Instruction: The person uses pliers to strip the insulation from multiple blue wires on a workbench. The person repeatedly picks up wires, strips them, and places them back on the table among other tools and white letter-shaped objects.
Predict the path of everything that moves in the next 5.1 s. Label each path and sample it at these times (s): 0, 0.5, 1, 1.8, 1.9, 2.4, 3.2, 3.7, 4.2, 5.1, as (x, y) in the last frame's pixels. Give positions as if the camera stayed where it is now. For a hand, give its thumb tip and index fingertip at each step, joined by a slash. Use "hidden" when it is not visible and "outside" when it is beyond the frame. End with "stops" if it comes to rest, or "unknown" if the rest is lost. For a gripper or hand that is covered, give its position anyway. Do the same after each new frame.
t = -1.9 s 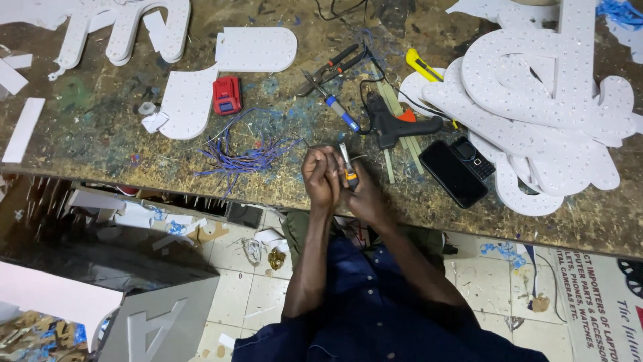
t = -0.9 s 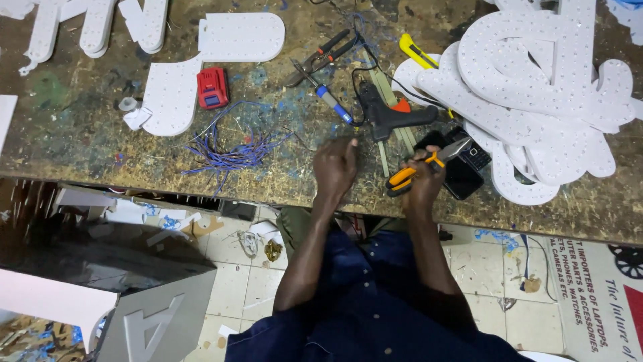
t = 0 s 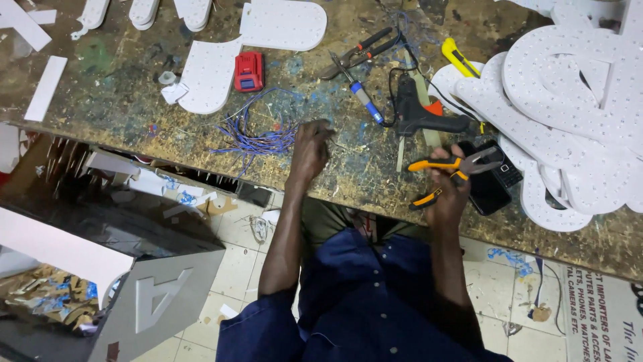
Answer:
orange-handled pliers: (454, 171) (414, 182) (388, 188) (429, 189) (426, 189) (385, 187) (386, 189) (378, 186) (378, 187) (388, 174)
short thin blue wire: hidden hidden hidden hidden hidden hidden hidden hidden (302, 99) (374, 180)
left hand: (325, 143)/(335, 135) (346, 142)/(350, 139) (299, 124)/(300, 117) (421, 130)/(408, 122) (387, 133)/(386, 124) (319, 116)/(319, 112) (392, 116)/(382, 93) (301, 137)/(296, 126) (299, 102)/(299, 99) (371, 176)/(380, 173)
right hand: (435, 172)/(456, 148) (405, 174)/(405, 164) (373, 184)/(375, 169) (418, 179)/(421, 170) (415, 180)/(419, 171) (373, 180)/(377, 169) (377, 184)/(381, 170) (364, 186)/(368, 170) (365, 187)/(367, 171) (366, 172)/(387, 148)

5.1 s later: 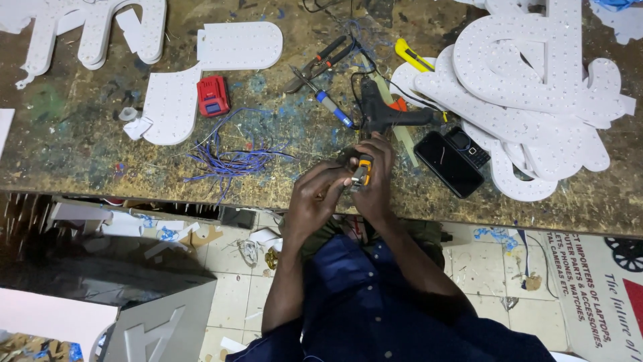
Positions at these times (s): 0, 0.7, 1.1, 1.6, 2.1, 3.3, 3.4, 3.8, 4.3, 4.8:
orange-handled pliers: (363, 173) (358, 175) (348, 172) (333, 176) (356, 170) (360, 170) (360, 170) (357, 164) stops
short thin blue wire: (351, 181) (344, 179) (318, 158) (318, 165) (282, 147) (326, 163) (326, 163) (327, 165) (329, 164) (313, 190)
left hand: (347, 177)/(355, 173) (342, 172)/(346, 172) (317, 160)/(329, 156) (307, 161)/(316, 165) (275, 147)/(285, 146) (311, 170)/(318, 174) (314, 173)/(320, 175) (317, 175)/(320, 173) (319, 177)/(323, 172) (312, 190)/(312, 196)
right hand: (341, 174)/(358, 149) (350, 165)/(355, 164) (339, 170)/(343, 164) (322, 176)/(321, 175) (344, 166)/(340, 164) (347, 175)/(349, 156) (345, 172)/(347, 153) (343, 163)/(341, 156) (344, 158)/(344, 152) (346, 162)/(349, 163)

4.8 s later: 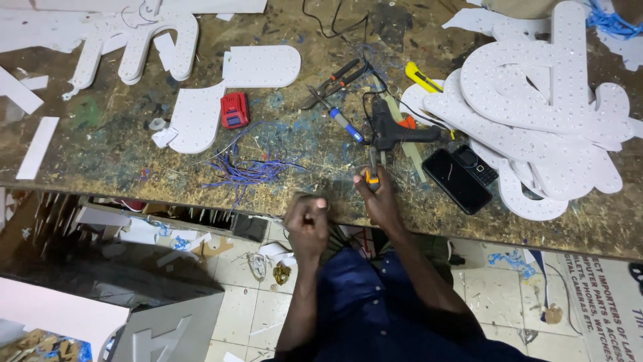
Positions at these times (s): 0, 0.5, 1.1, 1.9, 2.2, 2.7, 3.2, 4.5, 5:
orange-handled pliers: (372, 176) (356, 193) (353, 194) (436, 184) (443, 187) (425, 181) (389, 193) (377, 184) (370, 200)
short thin blue wire: (325, 199) (349, 173) (350, 168) (332, 154) (384, 155) hidden hidden hidden hidden
short thin blue wire: hidden hidden hidden hidden hidden hidden hidden (371, 185) (363, 205)
left hand: (324, 199)/(324, 205) (344, 169)/(351, 162) (347, 162)/(357, 165) (320, 142)/(329, 142) (379, 146)/(389, 150) (358, 160)/(356, 150) (298, 173)/(306, 161) (358, 183)/(374, 179) (358, 200)/(368, 199)
right hand: (357, 175)/(360, 177) (340, 199)/(339, 192) (335, 190)/(338, 180) (420, 174)/(438, 173) (422, 183)/(442, 177) (407, 178)/(415, 168) (376, 184)/(375, 177) (360, 179)/(359, 169) (355, 190)/(366, 182)

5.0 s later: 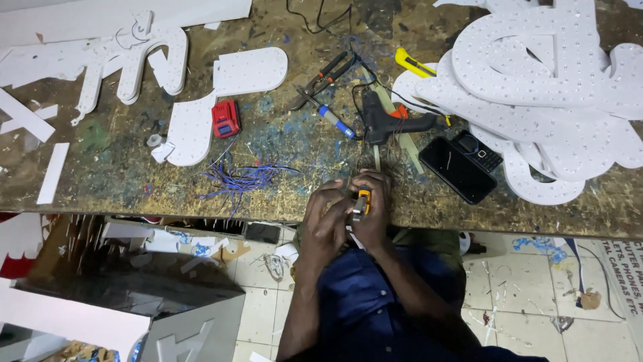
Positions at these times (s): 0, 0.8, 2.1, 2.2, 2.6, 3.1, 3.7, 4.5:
orange-handled pliers: (362, 202) (349, 204) (334, 206) (330, 209) (331, 232) (351, 205) (355, 194) (361, 182)
short thin blue wire: (353, 209) (334, 203) (271, 197) (289, 196) (307, 185) (333, 188) (329, 179) (332, 184)
left hand: (345, 205)/(356, 203) (329, 203)/(328, 200) (261, 197)/(270, 194) (269, 195)/(279, 192) (296, 192)/(300, 191) (310, 195)/(309, 197) (304, 198)/(306, 201) (325, 231)/(323, 232)
right hand: (346, 193)/(355, 185) (342, 191)/(348, 194) (325, 197)/(315, 191) (316, 210)/(314, 196) (328, 256)/(307, 232) (338, 223)/(335, 192) (339, 199)/(336, 183) (347, 183)/(348, 180)

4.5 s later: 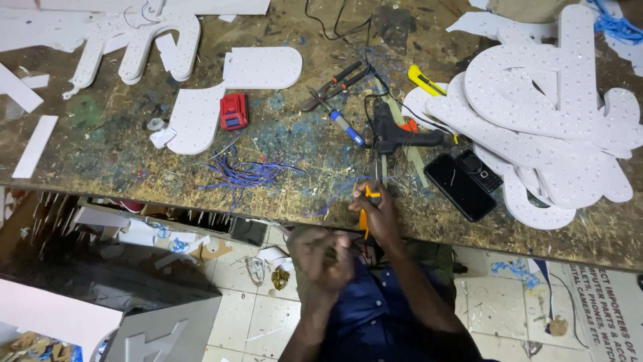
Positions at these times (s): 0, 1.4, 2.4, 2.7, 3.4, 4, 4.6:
orange-handled pliers: (371, 193) (404, 192) (438, 180) (414, 179) (372, 189) (344, 201) (370, 193)
short thin blue wire: (342, 193) (312, 165) (362, 172) hidden hidden hidden hidden
short thin blue wire: hidden hidden hidden hidden (253, 180) (253, 155) (360, 192)
left hand: (342, 238)/(338, 239) (314, 167)/(322, 170) (344, 170)/(348, 166) (342, 187)/(347, 181) (258, 188)/(259, 175) (248, 158)/(248, 153) (355, 192)/(361, 185)
right hand: (356, 193)/(357, 191) (394, 183)/(403, 181) (413, 169)/(445, 151) (401, 178)/(415, 156) (356, 187)/(362, 172) (333, 196)/(338, 179) (353, 188)/(361, 169)

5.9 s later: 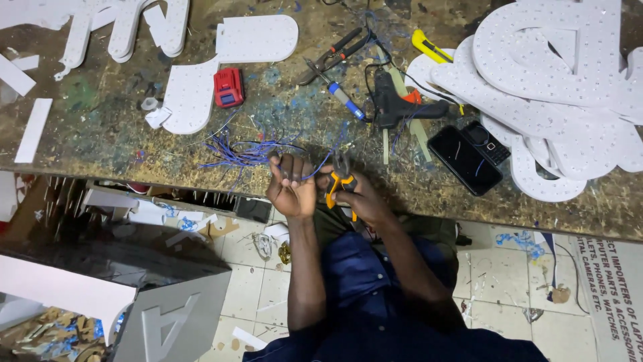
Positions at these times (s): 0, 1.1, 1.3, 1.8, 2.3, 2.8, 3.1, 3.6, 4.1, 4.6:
orange-handled pliers: (340, 179) (358, 167) (358, 167) (349, 172) (383, 170) (423, 160) (466, 160) (425, 152) (426, 145) (370, 159)
short thin blue wire: (323, 161) (350, 156) (350, 159) (335, 157) (319, 153) (368, 135) (392, 145) hidden hidden hidden
left hand: (274, 167)/(273, 162) (257, 169)/(263, 173) (335, 169)/(345, 182) (319, 158)/(328, 161) (306, 141)/(315, 148) (363, 142)/(369, 146) (391, 152)/(391, 147) (378, 146)/(377, 145) (295, 146)/(297, 149) (275, 116)/(273, 116)
right hand: (329, 194)/(322, 174) (346, 168)/(346, 158) (346, 167)/(347, 162) (337, 186)/(337, 169) (369, 165)/(384, 158) (413, 150)/(419, 145) (458, 145)/(464, 145) (404, 153)/(405, 145) (407, 151)/(419, 116) (349, 166)/(355, 136)

